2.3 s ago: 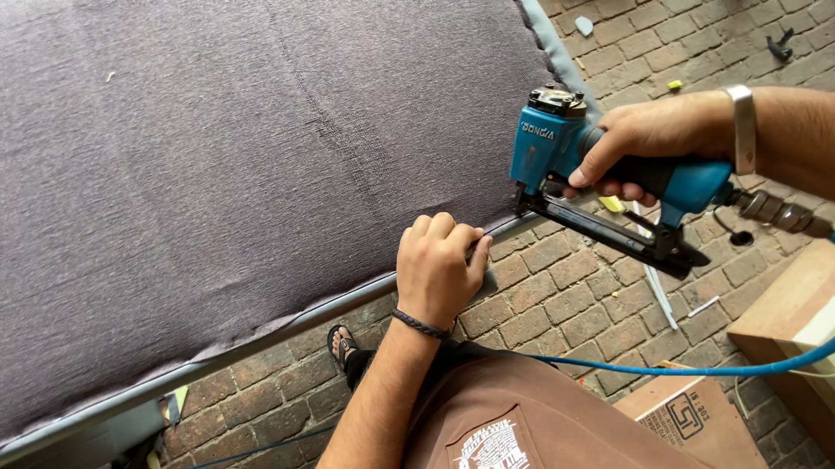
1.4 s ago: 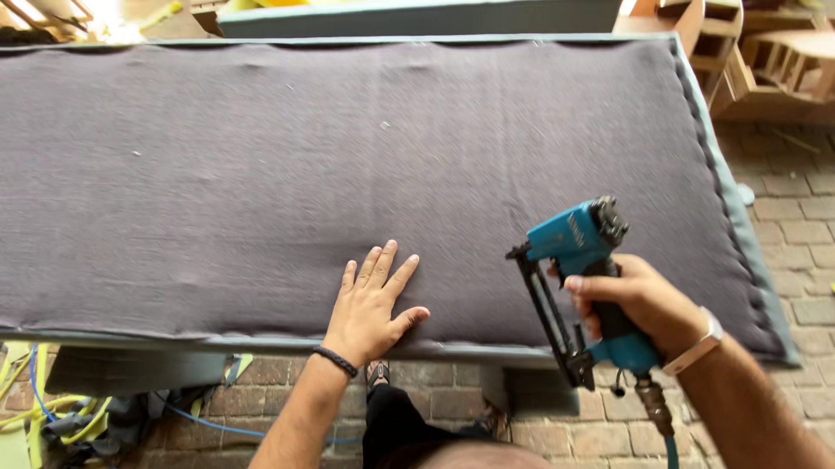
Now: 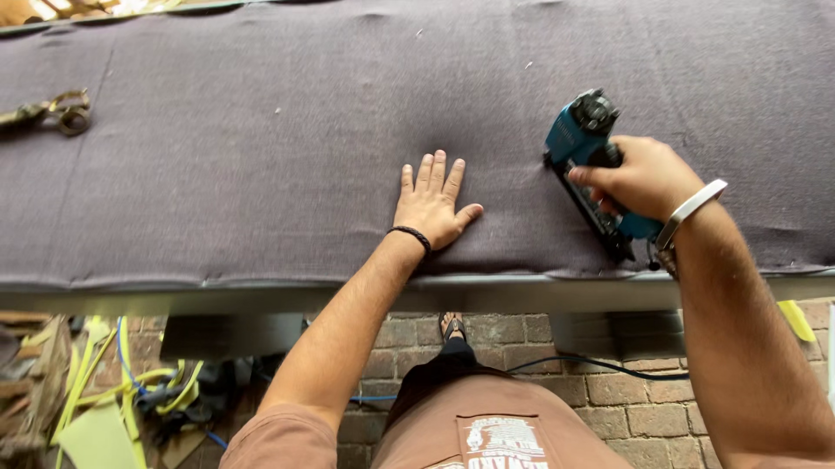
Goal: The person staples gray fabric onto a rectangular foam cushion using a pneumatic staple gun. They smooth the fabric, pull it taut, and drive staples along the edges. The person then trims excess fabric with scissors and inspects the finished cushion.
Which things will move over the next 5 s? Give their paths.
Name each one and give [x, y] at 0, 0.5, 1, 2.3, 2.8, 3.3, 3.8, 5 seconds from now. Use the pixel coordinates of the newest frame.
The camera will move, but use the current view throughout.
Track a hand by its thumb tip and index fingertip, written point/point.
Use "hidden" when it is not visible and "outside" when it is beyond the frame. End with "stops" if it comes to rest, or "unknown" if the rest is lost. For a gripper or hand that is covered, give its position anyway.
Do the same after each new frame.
blue pneumatic staple gun: [600, 176] [575, 191] [366, 264] [285, 256] [190, 238] [181, 245] [134, 261] [22, 245]
left hand: [480, 205]/[459, 159] [372, 300]/[361, 260] [276, 287]/[276, 270] [177, 252]/[176, 247] [103, 261]/[114, 268] [95, 263]/[96, 279] [37, 271]/[51, 280] outside
right hand: [571, 176]/[591, 183] [543, 198]/[567, 204] [341, 256]/[366, 274] [262, 249]/[279, 273] [166, 238]/[186, 257] [155, 246]/[180, 264] [115, 254]/[137, 274] outside/[26, 267]

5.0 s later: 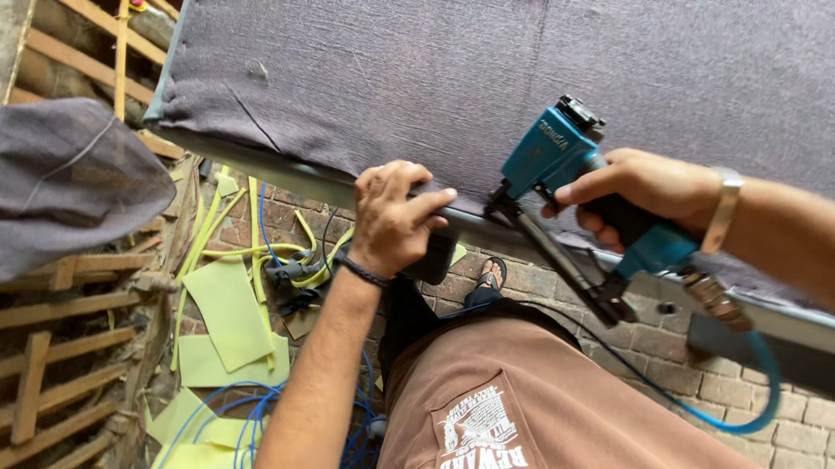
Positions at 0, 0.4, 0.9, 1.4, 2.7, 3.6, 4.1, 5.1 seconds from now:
blue pneumatic staple gun: [590, 198] [539, 200] [499, 190] [404, 140] [317, 127] [338, 121] [339, 136] [290, 118]
left hand: [452, 220]/[453, 194] [371, 169]/[373, 162] [302, 146]/[306, 137] [236, 130]/[252, 132] [191, 135]/[200, 133] [250, 141]/[250, 137] [244, 146]/[242, 142] [149, 124]/[146, 92]
right hand: [553, 196]/[552, 219] [509, 187]/[525, 216] [466, 174]/[471, 207] [369, 135]/[386, 157] [282, 115]/[304, 146] [314, 102]/[329, 123] [316, 121]/[323, 140] [263, 106]/[279, 136]

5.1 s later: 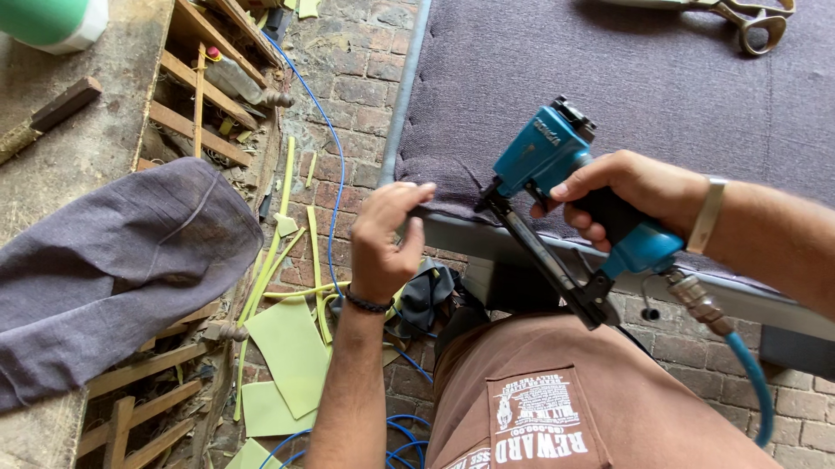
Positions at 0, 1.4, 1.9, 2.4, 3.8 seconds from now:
blue pneumatic staple gun: [577, 202] [486, 198] [527, 201] [791, 245] [742, 256]
left hand: [412, 213]/[429, 185] [360, 232]/[359, 218] [354, 244]/[350, 226] [443, 221]/[457, 203] [558, 237]/[533, 183]
right hand: [553, 193]/[542, 216] [475, 227]/[497, 219] [509, 227]/[527, 225] [794, 239]/[750, 222] [753, 241]/[716, 231]

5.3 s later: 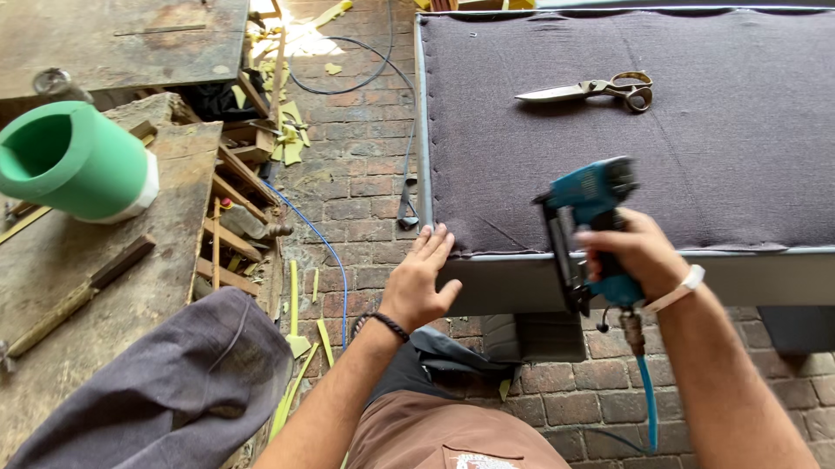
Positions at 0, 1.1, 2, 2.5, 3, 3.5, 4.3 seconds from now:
blue pneumatic staple gun: [595, 232] [403, 92] [408, 23] outside [431, 1] [398, 15] [231, 121]
left hand: [457, 283]/[450, 235] [308, 169]/[318, 167] [305, 132]/[314, 130] [355, 53]/[362, 54] [411, 10]/[419, 12] outside [393, 79]/[443, 62]
right hand: [579, 236]/[590, 235] [419, 119]/[425, 131] [418, 51]/[426, 60] [418, 16]/[429, 28] [410, 13]/[425, 33] [388, 17]/[392, 31] [246, 119]/[248, 132]

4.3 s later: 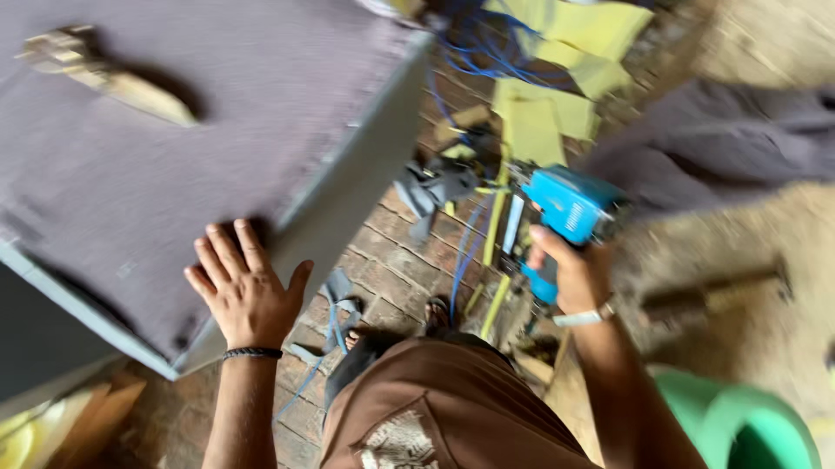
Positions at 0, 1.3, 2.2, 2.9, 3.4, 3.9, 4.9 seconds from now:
blue pneumatic staple gun: [561, 227] [692, 332] hidden hidden hidden hidden hidden
large brass-handled scissors: [104, 76] [104, 76] [104, 76] [81, 65] [75, 60] [66, 62] [61, 66]
left hand: [310, 264]/[236, 223] [324, 194]/[312, 138] [216, 245]/[156, 213] [150, 266]/[132, 241] [77, 290]/[85, 277] [95, 285]/[83, 275] [87, 279]/[88, 278]
right hand: [540, 230]/[542, 221] [611, 253]/[624, 253] [202, 173]/[195, 113] [163, 116]/[188, 121] [158, 99]/[184, 106] [154, 109]/[181, 120] [160, 95]/[177, 111]

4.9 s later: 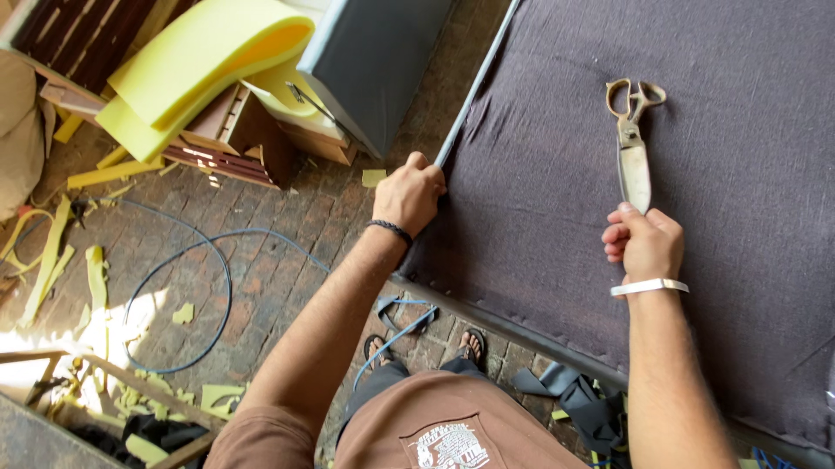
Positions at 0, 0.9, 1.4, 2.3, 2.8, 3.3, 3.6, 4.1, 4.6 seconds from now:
large brass-handled scissors: [630, 138] [82, 377] outside outside hidden hidden hidden hidden hidden
left hand: [440, 185]/[441, 183] [170, 347]/[173, 349] outside [112, 353]/[98, 342] [185, 221]/[185, 212] [248, 118]/[254, 114] [252, 91]/[259, 88] [290, 70]/[300, 68] [344, 87]/[354, 78]
right hand: [625, 204]/[612, 219] [210, 387]/[231, 395] [188, 446]/[203, 446] [267, 289]/[272, 290] [266, 143]/[268, 146] [348, 89]/[350, 97] [338, 66]/[341, 74] [333, 63]/[342, 72] [368, 103]/[368, 110]

